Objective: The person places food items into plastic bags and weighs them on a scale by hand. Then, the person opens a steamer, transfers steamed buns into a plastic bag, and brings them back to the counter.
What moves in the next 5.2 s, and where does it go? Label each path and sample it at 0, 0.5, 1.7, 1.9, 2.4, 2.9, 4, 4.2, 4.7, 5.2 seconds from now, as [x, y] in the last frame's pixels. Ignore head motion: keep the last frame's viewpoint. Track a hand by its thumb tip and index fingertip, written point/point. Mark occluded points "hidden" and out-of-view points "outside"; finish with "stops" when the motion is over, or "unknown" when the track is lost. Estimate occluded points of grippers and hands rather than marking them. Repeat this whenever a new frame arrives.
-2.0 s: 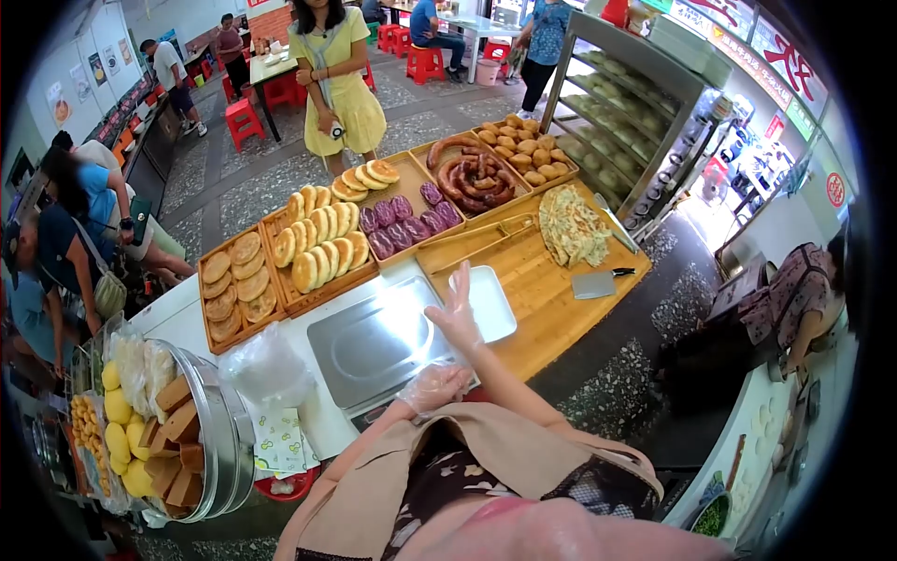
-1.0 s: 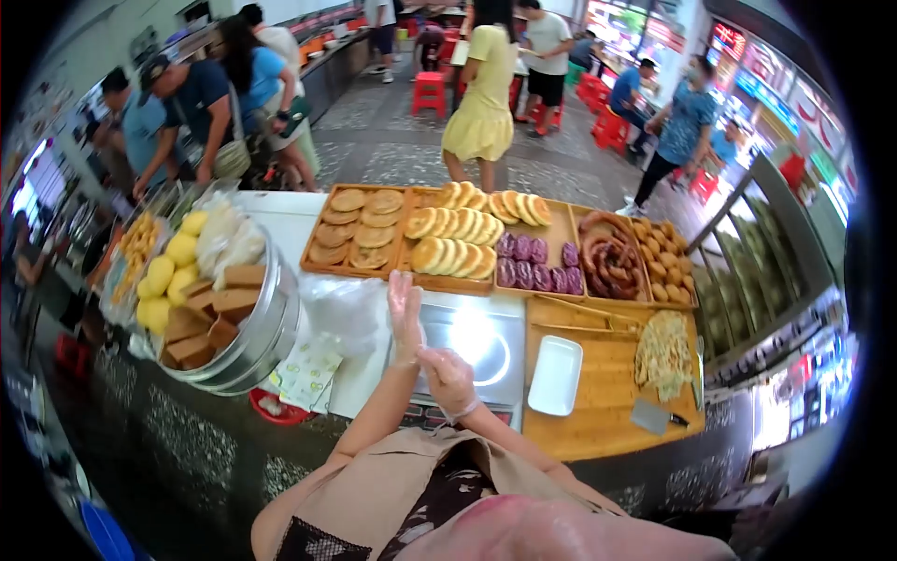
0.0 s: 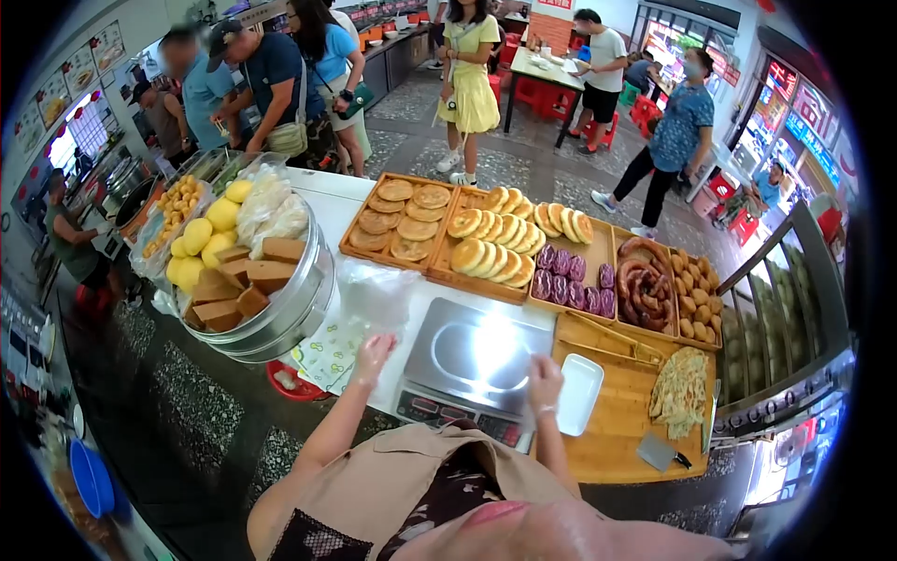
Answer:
left hand: [389, 335]/[394, 339] [386, 370]/[392, 386] [383, 368]/[392, 386] [385, 369]/[391, 385] [383, 368]/[388, 384] [386, 367]/[390, 384] [383, 366]/[381, 383] stops
right hand: [535, 362]/[535, 358] [550, 397]/[557, 401] [571, 406]/[582, 400] [554, 416]/[573, 399] [559, 410]/[568, 400] [568, 358]/[581, 339] [573, 317]/[579, 300] [583, 283]/[587, 273] [575, 270]/[582, 264] [578, 263]/[588, 251]

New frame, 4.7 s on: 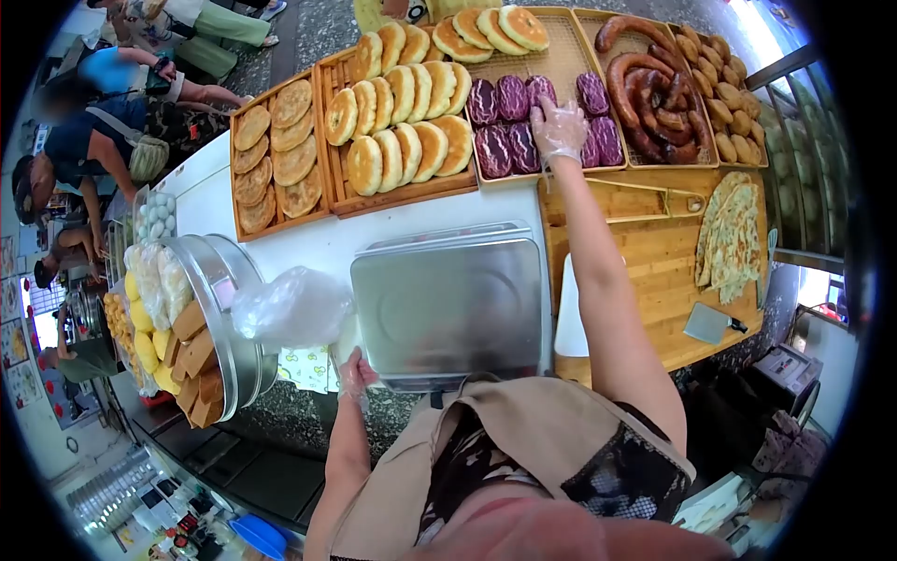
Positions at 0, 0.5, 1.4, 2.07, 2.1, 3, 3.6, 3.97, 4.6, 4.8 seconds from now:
right hand: [537, 110]/[545, 95] [537, 102]/[547, 78] [558, 76]/[590, 54] [564, 102]/[568, 96] [564, 103]/[568, 97] [544, 245]/[545, 235] [496, 330]/[506, 324] [553, 316]/[559, 311] [556, 322]/[571, 317] [557, 329]/[572, 321]

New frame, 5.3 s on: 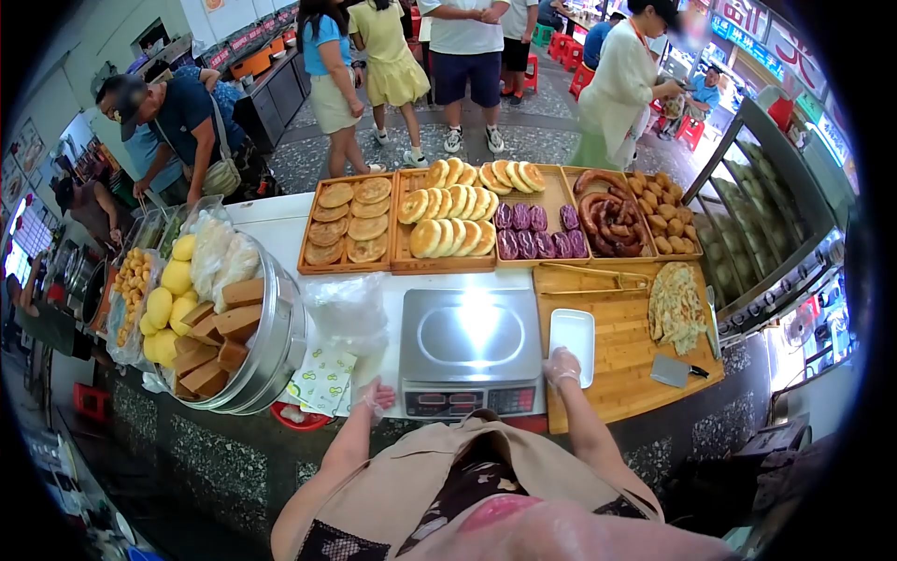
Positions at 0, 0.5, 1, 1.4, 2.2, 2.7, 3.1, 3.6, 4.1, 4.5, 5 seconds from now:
right hand: [549, 362]/[557, 359] [549, 361]/[559, 358] [548, 361]/[560, 357] [548, 372]/[557, 356] [549, 377]/[559, 357] [549, 378]/[558, 359] [549, 378]/[559, 359] [548, 378]/[559, 359] [549, 377]/[557, 359] [549, 378]/[557, 359] [582, 360]/[591, 357]

